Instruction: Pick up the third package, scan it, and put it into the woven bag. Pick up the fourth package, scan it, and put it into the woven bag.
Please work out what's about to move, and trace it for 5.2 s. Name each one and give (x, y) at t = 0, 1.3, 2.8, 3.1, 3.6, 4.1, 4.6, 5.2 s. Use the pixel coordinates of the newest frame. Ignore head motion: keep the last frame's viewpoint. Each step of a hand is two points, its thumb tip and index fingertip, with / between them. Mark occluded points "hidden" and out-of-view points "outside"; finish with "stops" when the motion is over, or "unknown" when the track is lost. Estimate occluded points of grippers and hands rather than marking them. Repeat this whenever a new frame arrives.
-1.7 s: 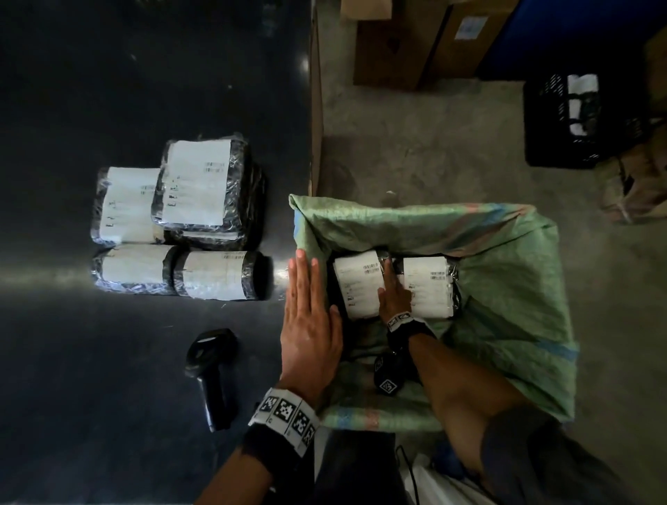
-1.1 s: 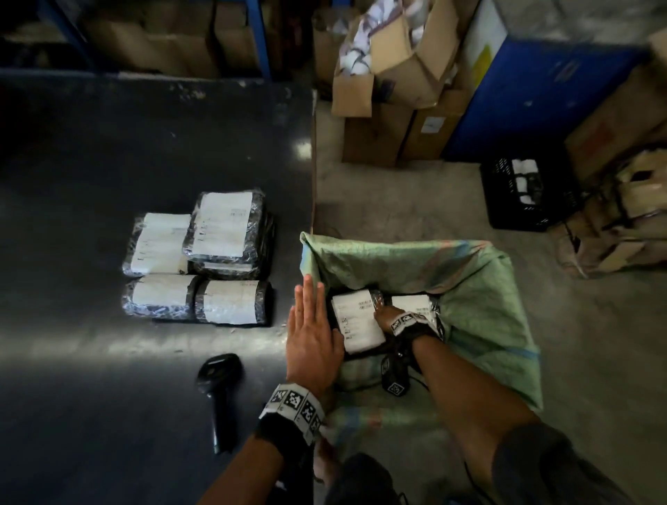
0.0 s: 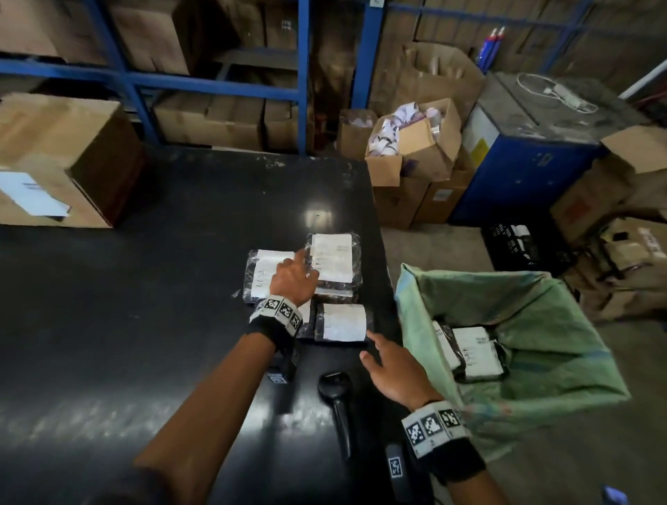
black wrapped flat package with white label: (333, 259) (332, 257) (334, 238) (340, 227) (331, 229) (327, 232) (322, 237) (305, 260)
black handheld barcode scanner: (338, 402) (336, 392) (365, 324) (376, 272) (366, 245) (360, 238) (362, 254) (360, 366)
left hand: (313, 271)/(301, 252) (333, 274)/(309, 245) (335, 255)/(310, 224) (339, 253)/(310, 212) (333, 260)/(299, 211) (329, 263)/(295, 213) (323, 266)/(290, 218) (308, 284)/(276, 244)
right hand: (362, 349)/(366, 329) (325, 392)/(342, 361) (367, 330)/(380, 302) (379, 284)/(400, 246) (366, 258)/(390, 215) (361, 252)/(385, 208) (366, 266)/(386, 227) (362, 368)/(371, 345)

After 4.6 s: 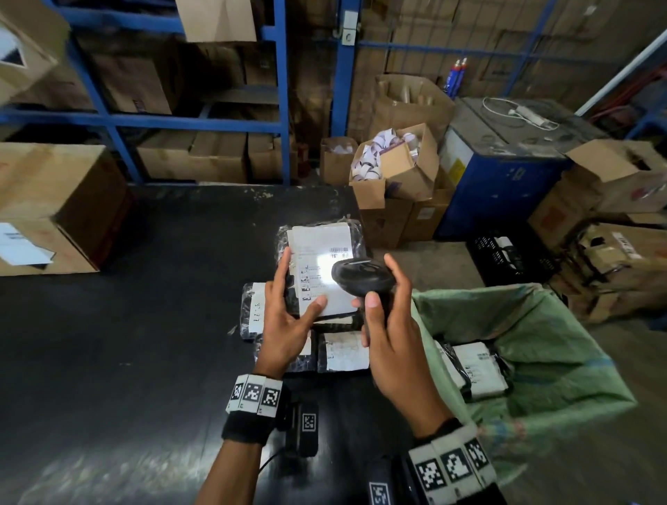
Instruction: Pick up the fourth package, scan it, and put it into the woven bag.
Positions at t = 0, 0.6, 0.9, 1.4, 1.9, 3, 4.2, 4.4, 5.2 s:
black wrapped flat package with white label: (321, 269) (305, 292) (311, 299) (329, 307) (400, 307) (500, 343) (482, 353) stops
black handheld barcode scanner: (365, 284) (367, 397) (360, 414) (362, 425) stops
left hand: (324, 298)/(288, 252) (310, 317)/(274, 278) (314, 322)/(278, 283) (331, 335)/(295, 289) (405, 335)/(362, 289) (465, 337)/(430, 326) (443, 355)/(427, 321) (441, 355)/(426, 322) (446, 361)/(427, 323)
right hand: (372, 297)/(387, 257) (371, 399)/(378, 373) (362, 416)/(369, 391) (377, 401)/(385, 372) (429, 317)/(429, 282) (517, 338)/(505, 320) (493, 364)/(487, 340) (497, 366)/(486, 342) (488, 362)/(495, 344)

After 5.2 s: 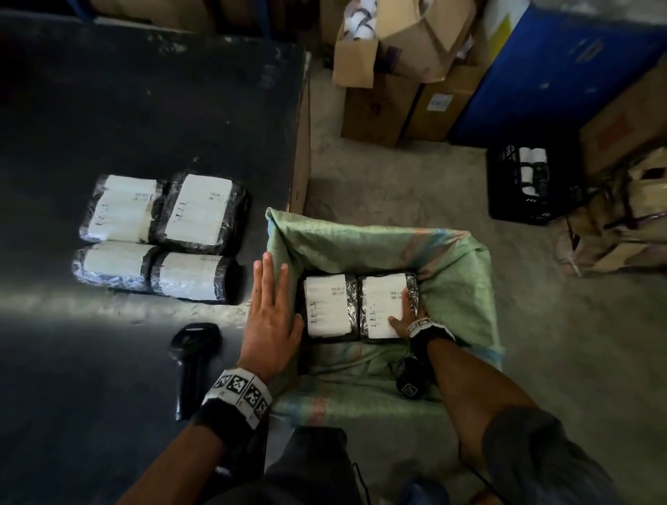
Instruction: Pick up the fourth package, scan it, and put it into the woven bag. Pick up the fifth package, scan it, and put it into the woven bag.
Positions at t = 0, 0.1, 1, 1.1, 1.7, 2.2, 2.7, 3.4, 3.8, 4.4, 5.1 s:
black wrapped flat package with wide white label: (123, 209) (123, 209) (123, 209) (123, 209) (123, 209) (123, 209) (124, 209) (118, 204) (113, 208) (36, 201) outside
black handheld barcode scanner: (194, 359) (194, 359) (194, 359) (194, 359) (194, 359) (193, 352) (193, 352) (191, 350) (186, 348) (58, 298) outside
black wrapped roll-shaped package with white label: (116, 266) (116, 266) (116, 266) (116, 266) (116, 266) (116, 266) (116, 266) (116, 266) (116, 266) (86, 303) (107, 310)
left hand: (294, 316)/(281, 267) (293, 319)/(277, 267) (46, 246)/(72, 252) (25, 238)/(57, 237) (67, 235)/(59, 208) (99, 223)/(85, 197) (105, 219)/(93, 195) (101, 201)/(101, 181) (99, 214)/(94, 189) (23, 212)/outside outside
right hand: (388, 313)/(412, 292) (392, 313)/(411, 292) (184, 332)/(191, 352) (152, 338)/(170, 335) (160, 359)/(195, 330) (163, 357)/(188, 332) (164, 353)/(187, 331) (165, 353)/(186, 330) (164, 349)/(186, 327) (32, 307)/(53, 270) outside

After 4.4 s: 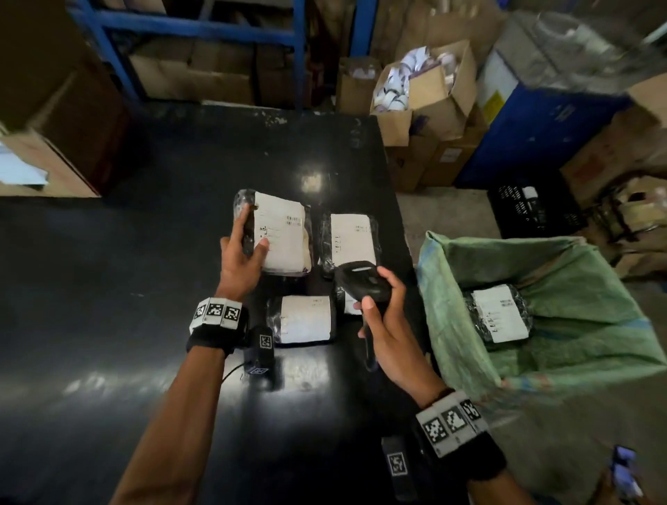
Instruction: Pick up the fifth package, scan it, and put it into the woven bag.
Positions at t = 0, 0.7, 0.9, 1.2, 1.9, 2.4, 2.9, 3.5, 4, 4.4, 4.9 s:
black wrapped flat package with wide white label: (274, 233) (278, 220) (277, 221) (280, 221) (281, 230) (283, 252) (295, 288) (348, 286) (470, 250) (531, 252) (504, 303)
black handheld barcode scanner: (364, 296) (330, 254) (330, 249) (324, 246) (321, 249) (360, 303) (378, 375) stops
left hand: (263, 243)/(244, 209) (267, 237)/(230, 199) (270, 240)/(235, 203) (271, 243)/(245, 205) (273, 248)/(242, 208) (273, 269)/(241, 231) (286, 309)/(252, 271) (331, 311)/(297, 265) (455, 270)/(425, 221) (508, 254)/(477, 223) (487, 298)/(458, 273)
right hand: (367, 298)/(376, 269) (330, 262)/(344, 220) (330, 257)/(342, 213) (322, 251)/(336, 212) (318, 258)/(331, 215) (359, 312)/(370, 277) (372, 378)/(382, 355) (407, 349)/(414, 320) (499, 258)/(500, 222) (558, 258)/(561, 227) (527, 297)/(519, 275)

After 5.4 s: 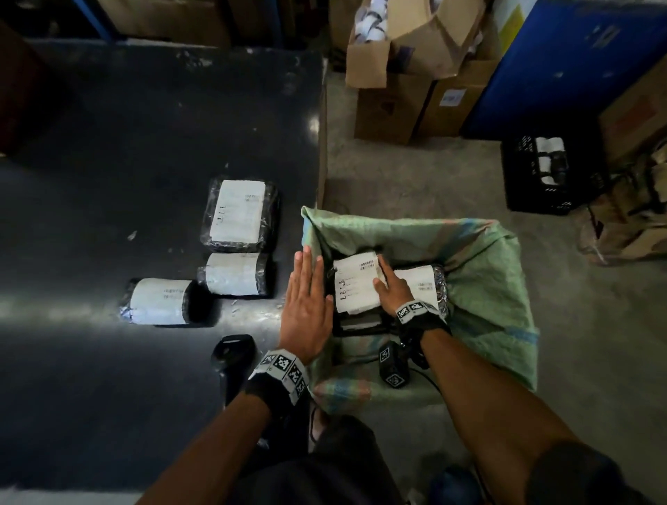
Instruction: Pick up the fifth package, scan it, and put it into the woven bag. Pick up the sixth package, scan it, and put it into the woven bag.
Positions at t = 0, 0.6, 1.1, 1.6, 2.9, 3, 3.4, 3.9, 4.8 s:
black wrapped flat package with wide white label: (356, 284) (355, 296) stops
thick black wrapped package with white label: (240, 213) (240, 213) (240, 213) (240, 213) (240, 213) (240, 213) (234, 211) (233, 205) (163, 183)
black handheld barcode scanner: (233, 361) (233, 361) (233, 361) (233, 361) (225, 358) (225, 358) (222, 357) (226, 353) (80, 217)
left hand: (326, 295)/(315, 259) (321, 298)/(314, 255) (288, 274)/(291, 252) (191, 231)/(192, 205) (238, 238)/(224, 201) (238, 239)/(224, 201) (234, 232)/(224, 195) (235, 215)/(232, 195) (175, 206)/(152, 166)
right hand: (373, 280)/(379, 256) (363, 304)/(381, 276) (355, 265)/(369, 258) (217, 306)/(241, 281) (199, 363)/(238, 327) (198, 362)/(238, 327) (192, 359)/(236, 328) (204, 352)/(241, 325) (106, 217)/(151, 175)

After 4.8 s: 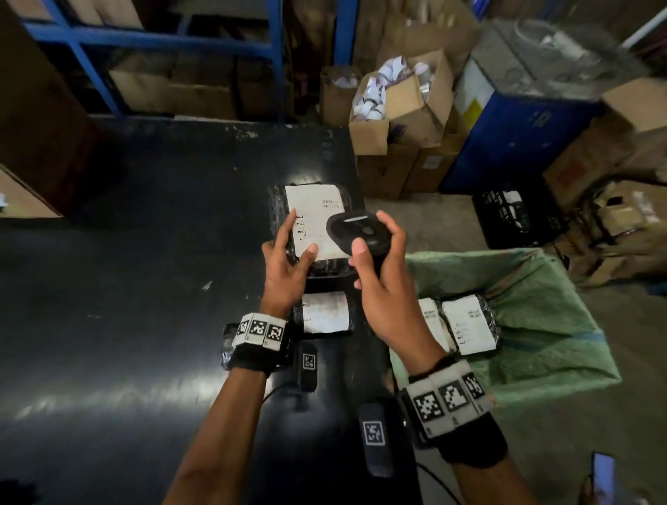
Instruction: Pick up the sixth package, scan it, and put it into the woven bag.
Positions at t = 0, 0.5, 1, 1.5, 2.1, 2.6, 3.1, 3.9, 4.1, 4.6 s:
thick black wrapped package with white label: (313, 227) (321, 213) (323, 220) (306, 234) (264, 300) (288, 328) (322, 311) (460, 264) (485, 269) (498, 317)
black handheld barcode scanner: (360, 242) (386, 218) (396, 224) (379, 256) (352, 367) (341, 385) (343, 391) stops
left hand: (313, 247)/(293, 215) (324, 245)/(293, 201) (325, 250)/(293, 207) (309, 261)/(276, 218) (267, 327)/(232, 289) (288, 358)/(252, 313) (321, 340)/(285, 294) (458, 287)/(426, 242) (479, 278)/(454, 246) (436, 320)/(414, 292)
right hand: (356, 244)/(374, 213) (382, 217)/(399, 177) (394, 221)/(407, 182) (375, 249)/(390, 216) (351, 370)/(364, 347) (334, 383)/(349, 365) (381, 322)/(380, 295) (485, 276)/(489, 243) (510, 275)/(511, 248) (515, 312)/(509, 294)

